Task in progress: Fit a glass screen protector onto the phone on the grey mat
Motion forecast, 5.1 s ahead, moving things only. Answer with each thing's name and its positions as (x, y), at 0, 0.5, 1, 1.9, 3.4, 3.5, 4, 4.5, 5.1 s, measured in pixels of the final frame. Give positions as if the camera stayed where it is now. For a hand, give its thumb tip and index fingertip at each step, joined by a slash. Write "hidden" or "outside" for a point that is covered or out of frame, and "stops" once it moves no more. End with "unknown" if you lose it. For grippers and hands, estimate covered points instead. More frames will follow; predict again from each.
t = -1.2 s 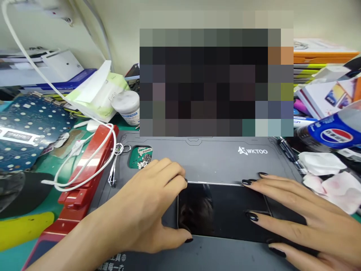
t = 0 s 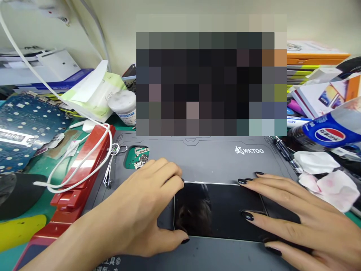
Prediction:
left hand: (180, 222)/(179, 197) (178, 223)/(178, 200) (187, 198)/(187, 178) (181, 237)/(185, 190) (181, 233)/(186, 191) (180, 234)/(185, 191) (185, 233)/(186, 189) (182, 236)/(184, 192) (181, 229)/(185, 193)
right hand: (273, 227)/(247, 215) (273, 229)/(247, 218) (270, 231)/(247, 216) (276, 234)/(249, 219) (280, 236)/(254, 220) (278, 234)/(253, 219) (282, 236)/(251, 220) (282, 231)/(253, 217) (280, 234)/(255, 215)

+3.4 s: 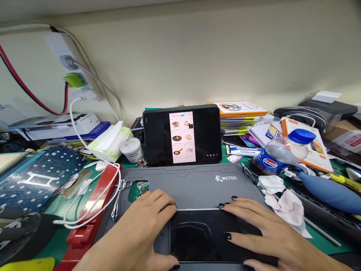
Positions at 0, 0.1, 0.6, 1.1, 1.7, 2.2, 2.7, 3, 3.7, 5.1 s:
left hand: (174, 260)/(177, 218) (174, 263)/(177, 219) (178, 260)/(177, 217) (176, 264)/(176, 220) (174, 257)/(177, 220) (174, 259)/(176, 218) (174, 257)/(173, 219) (174, 260)/(174, 219) (172, 255)/(169, 221) (175, 257)/(174, 222)
right hand: (249, 248)/(227, 235) (248, 247)/(226, 234) (251, 249)/(226, 236) (251, 245)/(226, 233) (248, 246)/(228, 231) (247, 244)/(227, 233) (246, 244)/(228, 234) (246, 243)/(227, 233) (244, 241)/(226, 235) (248, 249)/(235, 230)

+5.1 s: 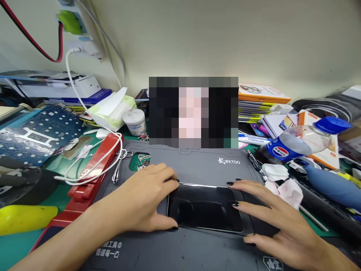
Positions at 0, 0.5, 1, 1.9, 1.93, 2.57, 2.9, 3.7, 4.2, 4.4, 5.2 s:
right hand: (244, 223)/(235, 206) (238, 220)/(229, 203) (240, 221)/(229, 207) (240, 217)/(227, 210) (240, 217)/(227, 210) (241, 223)/(228, 209) (239, 221)/(227, 207) (241, 220)/(229, 208) (240, 220)/(228, 208) (241, 221)/(228, 205) (243, 216)/(228, 206)

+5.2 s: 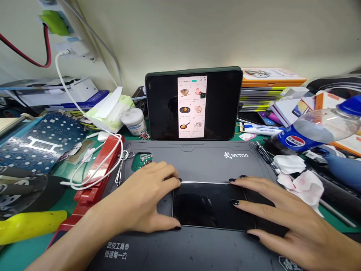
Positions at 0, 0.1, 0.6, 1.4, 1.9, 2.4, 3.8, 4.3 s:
right hand: (255, 215)/(237, 205) (254, 215)/(237, 205) (252, 216)/(237, 207) (253, 217)/(237, 205) (251, 217)/(236, 207) (250, 216)/(237, 206) (248, 218)/(234, 206) (249, 223)/(234, 206)

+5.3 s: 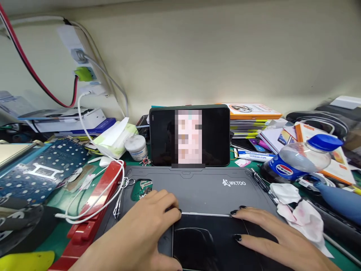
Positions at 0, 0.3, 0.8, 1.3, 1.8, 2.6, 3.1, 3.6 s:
left hand: outside/(177, 228) (177, 269)/(176, 226) (173, 262)/(175, 224) (172, 261)/(174, 224) (172, 264)/(173, 224) (174, 262)/(176, 221) (176, 261)/(178, 221) (173, 264)/(175, 223)
right hand: (262, 260)/(238, 239) (259, 256)/(238, 239) (254, 254)/(236, 240) (252, 258)/(237, 240) (251, 257)/(236, 241) (250, 257)/(234, 237) (252, 257)/(235, 239) (252, 263)/(235, 247)

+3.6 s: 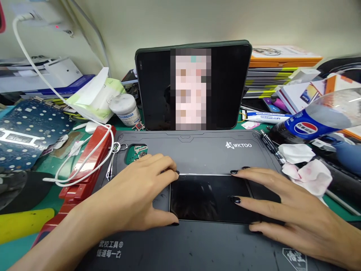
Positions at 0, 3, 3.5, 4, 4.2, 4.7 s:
left hand: (173, 215)/(175, 183) (177, 213)/(174, 185) (176, 213)/(174, 187) (174, 212)/(174, 190) (169, 206)/(172, 193) (167, 205)/(178, 189)

